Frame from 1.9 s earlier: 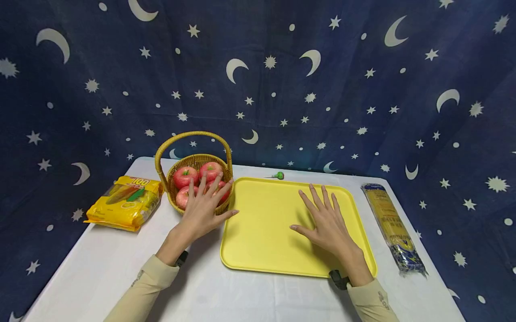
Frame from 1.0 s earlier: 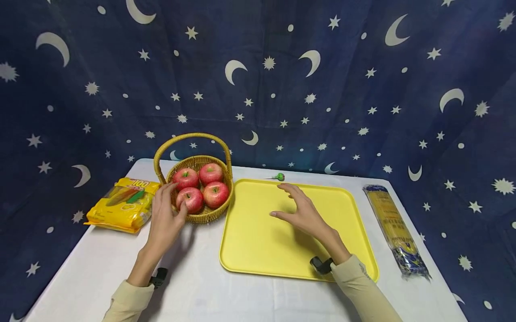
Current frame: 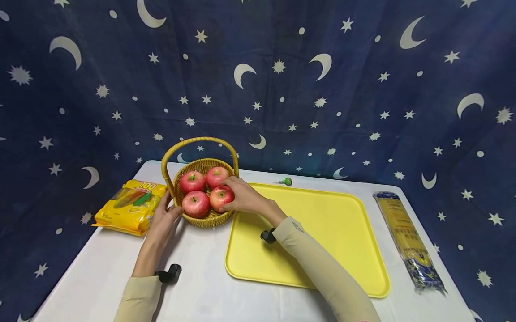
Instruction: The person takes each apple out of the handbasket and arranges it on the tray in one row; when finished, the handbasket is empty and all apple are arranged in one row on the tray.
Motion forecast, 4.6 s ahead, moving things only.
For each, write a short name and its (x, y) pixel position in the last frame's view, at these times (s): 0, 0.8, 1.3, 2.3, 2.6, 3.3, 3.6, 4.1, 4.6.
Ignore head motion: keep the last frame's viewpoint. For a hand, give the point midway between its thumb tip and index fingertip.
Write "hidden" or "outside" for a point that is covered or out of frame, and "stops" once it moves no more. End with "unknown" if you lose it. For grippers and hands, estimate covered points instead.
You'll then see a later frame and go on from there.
red apple: (222, 199) (221, 195) (233, 195) (257, 199) stops
right hand: (220, 197) (220, 194) (231, 195) (255, 199) (254, 199) (240, 195) (222, 195) (198, 201) (197, 201)

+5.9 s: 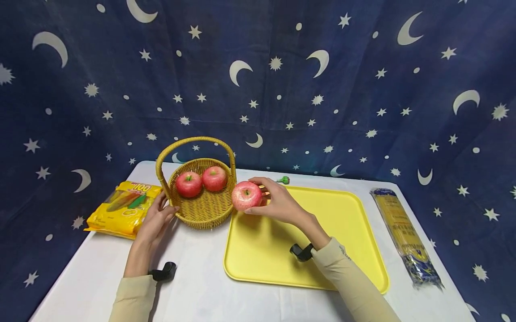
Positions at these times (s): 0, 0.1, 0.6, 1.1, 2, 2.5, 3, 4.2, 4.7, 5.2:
red apple: (247, 196) (253, 197) (281, 201) (284, 205) stops
red apple: (214, 178) (214, 178) (214, 178) (214, 178) (214, 178) (214, 178) (213, 179) (210, 191) (208, 191) (217, 196)
right hand: (247, 197) (255, 197) (282, 201) (286, 204) (270, 191) (229, 193) (207, 186) (207, 192) (205, 191) (213, 196)

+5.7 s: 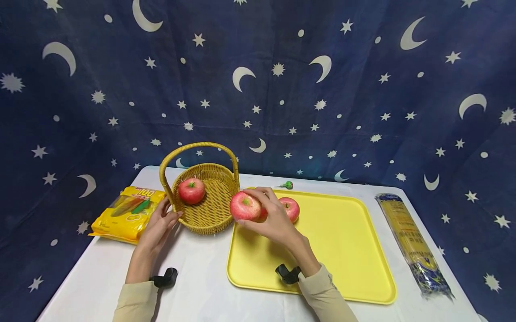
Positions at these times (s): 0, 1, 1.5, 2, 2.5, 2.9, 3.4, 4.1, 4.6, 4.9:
red apple: (246, 207) (308, 209) (317, 209) (317, 215) stops
right hand: (242, 208) (308, 209) (318, 209) (316, 214) (317, 212) (317, 212) (318, 204) (261, 196) (224, 195) (208, 192)

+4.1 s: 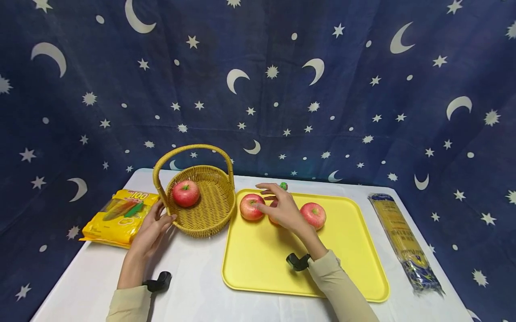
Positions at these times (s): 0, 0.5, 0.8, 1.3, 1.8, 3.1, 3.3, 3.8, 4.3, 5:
red apple: (186, 193) (186, 193) (186, 193) (185, 193) (185, 199) (203, 202) (210, 203) (231, 204) (267, 201) (308, 200)
right hand: (256, 197) (219, 196) (203, 194) (186, 192) (185, 200) (200, 202) (206, 203) (229, 203) (265, 200) (308, 198)

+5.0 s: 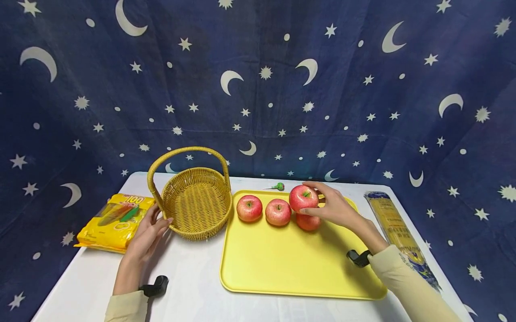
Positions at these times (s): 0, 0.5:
red apple: (304, 199) (331, 202)
right hand: (304, 198) (332, 199)

